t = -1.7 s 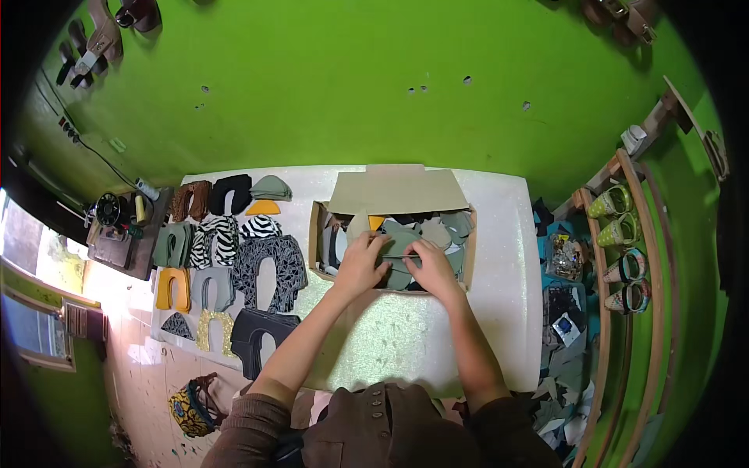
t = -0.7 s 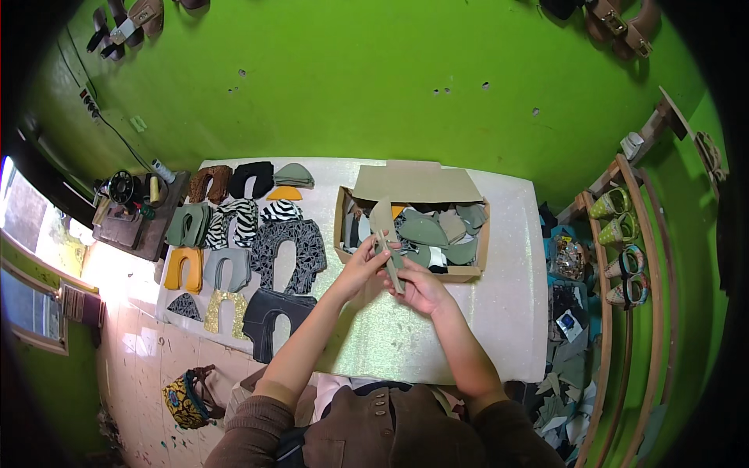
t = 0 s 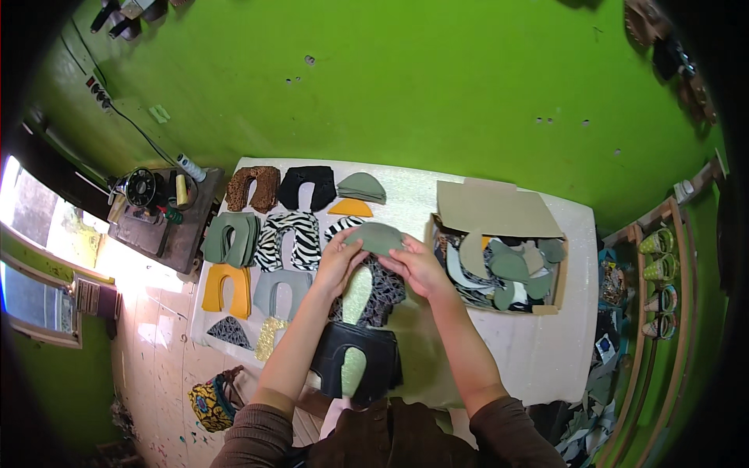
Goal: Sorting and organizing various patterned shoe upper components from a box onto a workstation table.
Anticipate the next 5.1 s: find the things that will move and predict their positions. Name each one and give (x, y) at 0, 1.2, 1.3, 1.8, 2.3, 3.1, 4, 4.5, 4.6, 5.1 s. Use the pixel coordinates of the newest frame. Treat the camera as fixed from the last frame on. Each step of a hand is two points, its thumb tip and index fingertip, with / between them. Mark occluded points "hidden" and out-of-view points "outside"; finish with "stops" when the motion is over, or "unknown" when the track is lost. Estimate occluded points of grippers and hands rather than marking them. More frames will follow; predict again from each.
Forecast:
green half-moon shoe piece: (377, 238) (363, 183) stops
left hand: (360, 240)/(360, 229) (364, 207)/(364, 188) (363, 207)/(362, 189) (377, 254)/(383, 231) (456, 288)/(468, 259) (485, 272)/(483, 259) (488, 277)/(491, 264) (485, 277)/(482, 271) stops
right hand: (390, 250)/(386, 234) (370, 208)/(374, 187) (371, 208)/(371, 186) (384, 264)/(385, 240) (473, 288)/(475, 263) (509, 268)/(513, 254) (506, 282)/(508, 276) (511, 263)/(511, 254) (508, 263)/(509, 253) (504, 264)/(507, 253)

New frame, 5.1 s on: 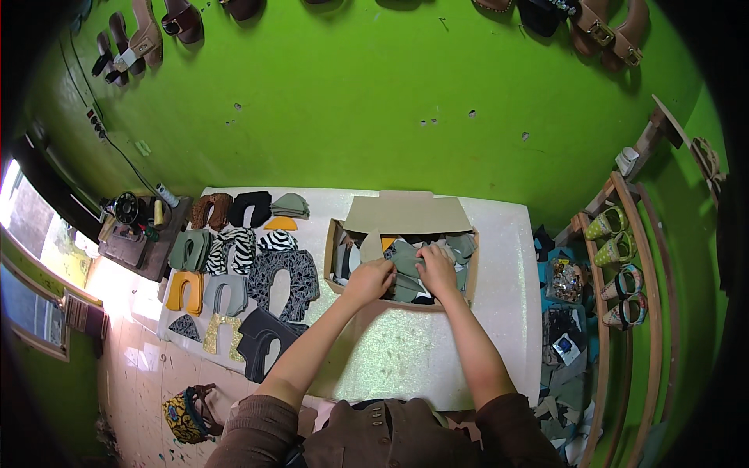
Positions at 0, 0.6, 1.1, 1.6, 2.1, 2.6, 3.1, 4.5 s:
green half-moon shoe piece: (406, 264) (405, 265) (383, 259) (301, 223) (293, 203) stops
left hand: (393, 275)/(391, 270) (393, 272)/(389, 268) (369, 260)/(367, 255) (286, 229)/(286, 230) (280, 204)/(279, 205) (277, 213)/(277, 207) (365, 250)/(368, 244) (402, 269)/(399, 263)
right hand: (419, 266)/(420, 254) (418, 263)/(418, 253) (385, 264)/(387, 257) (315, 223)/(317, 214) (307, 205)/(305, 205) (299, 217)/(298, 209) (371, 262)/(371, 257) (417, 272)/(420, 264)

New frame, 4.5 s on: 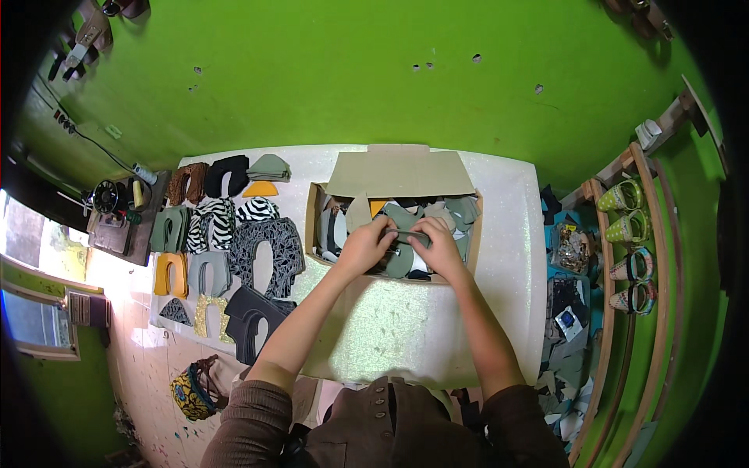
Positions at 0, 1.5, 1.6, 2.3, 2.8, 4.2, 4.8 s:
green half-moon shoe piece: (406, 235) (306, 225) (297, 218) (268, 165) stops
left hand: (394, 236)/(391, 229) (292, 230)/(296, 227) (277, 223)/(280, 221) (257, 171)/(257, 168) (261, 170)/(261, 167) (290, 223)/(290, 206) (362, 245)/(382, 213)
right hand: (411, 239)/(414, 230) (326, 233)/(328, 220) (316, 220)/(318, 214) (287, 175)/(286, 171) (290, 171)/(290, 168) (291, 225)/(292, 206) (394, 249)/(392, 234)

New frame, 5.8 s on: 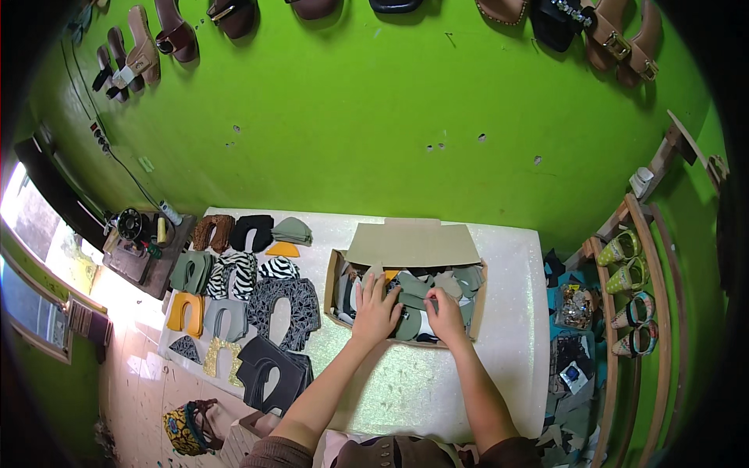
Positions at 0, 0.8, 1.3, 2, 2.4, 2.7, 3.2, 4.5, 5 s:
green half-moon shoe piece: (413, 301) (407, 305) (412, 300) (332, 280) (289, 229) stops
left hand: (401, 305)/(398, 289) (394, 302)/(392, 298) (394, 299)/(393, 297) (314, 284)/(314, 282) (282, 239)/(281, 238) (287, 231)/(287, 229) (286, 237)/(284, 229) (399, 302)/(392, 297) (397, 303)/(396, 295)
right hand: (427, 302)/(430, 296) (421, 306)/(421, 300) (429, 300)/(427, 295) (349, 282)/(346, 280) (312, 242)/(307, 240) (315, 233)/(310, 231) (308, 239)/(304, 233) (431, 306)/(426, 301) (431, 307)/(426, 303)

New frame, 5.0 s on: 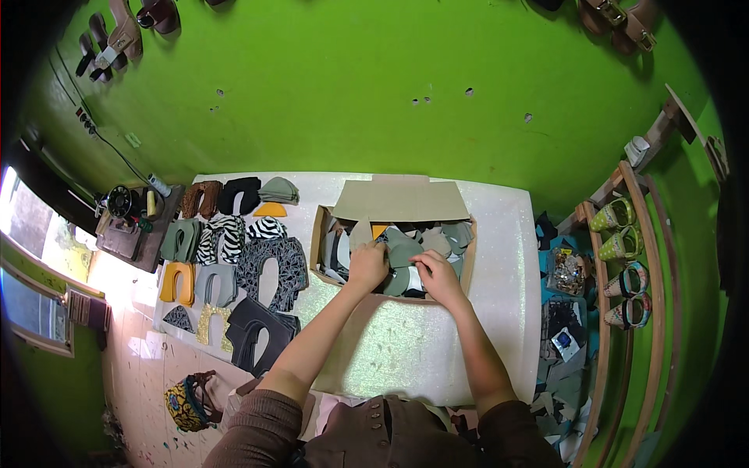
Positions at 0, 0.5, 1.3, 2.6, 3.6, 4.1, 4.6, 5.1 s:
green half-moon shoe piece: (401, 255) (402, 257) (402, 259) (284, 242) (284, 188) (284, 190) (279, 188) (279, 186)
left hand: (385, 260)/(384, 252) (388, 262)/(386, 256) (392, 266)/(393, 252) (275, 248)/(279, 243) (274, 194)/(276, 188) (280, 210)/(282, 189) (270, 209)/(274, 190) (302, 236)/(302, 212)
right hand: (419, 264)/(414, 259) (405, 275)/(406, 253) (415, 263)/(409, 259) (301, 245)/(300, 242) (298, 189)/(297, 189) (286, 208)/(290, 187) (285, 206)/(290, 184) (335, 232)/(340, 219)

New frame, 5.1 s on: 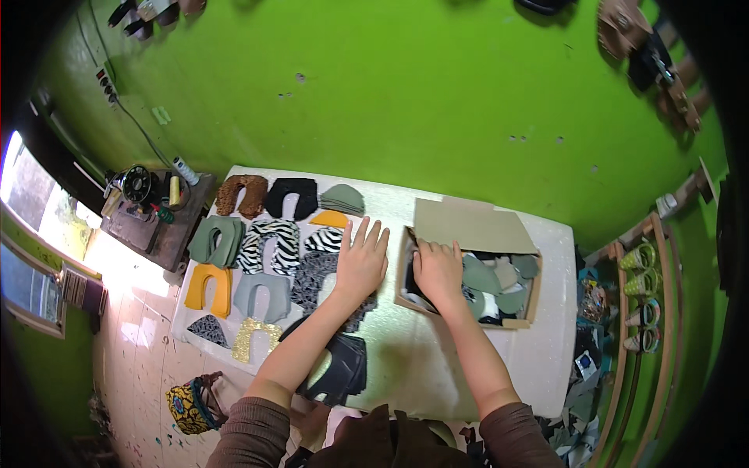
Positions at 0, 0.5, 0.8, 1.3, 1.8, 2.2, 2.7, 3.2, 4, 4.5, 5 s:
green half-moon shoe piece: (481, 277) (481, 277) (481, 277) (479, 281) (486, 291) (478, 297) (455, 285) (465, 303) (480, 311) (480, 321) (478, 325)
green half-moon shoe piece: hidden hidden hidden hidden hidden (484, 301) (482, 282) (493, 289) stops
left hand: (383, 255)/(386, 230) (441, 299)/(438, 285) (437, 306)/(436, 293) (468, 299)/(467, 291) (485, 300)/(472, 293) (467, 299)/(462, 294) (444, 289)/(443, 283) (454, 296)/(458, 291) (457, 305)/(459, 296) (463, 308)/(465, 299) (461, 313)/(463, 305)
right hand: (418, 254)/(422, 241) (504, 300)/(501, 293) (490, 287)/(493, 276) (481, 283)/(480, 282) (485, 296)/(479, 294) (481, 295)/(475, 295) (484, 279)/(482, 272) (458, 314)/(466, 282) (493, 307)/(494, 290) (483, 311)/(485, 307) (478, 313)/(479, 311)

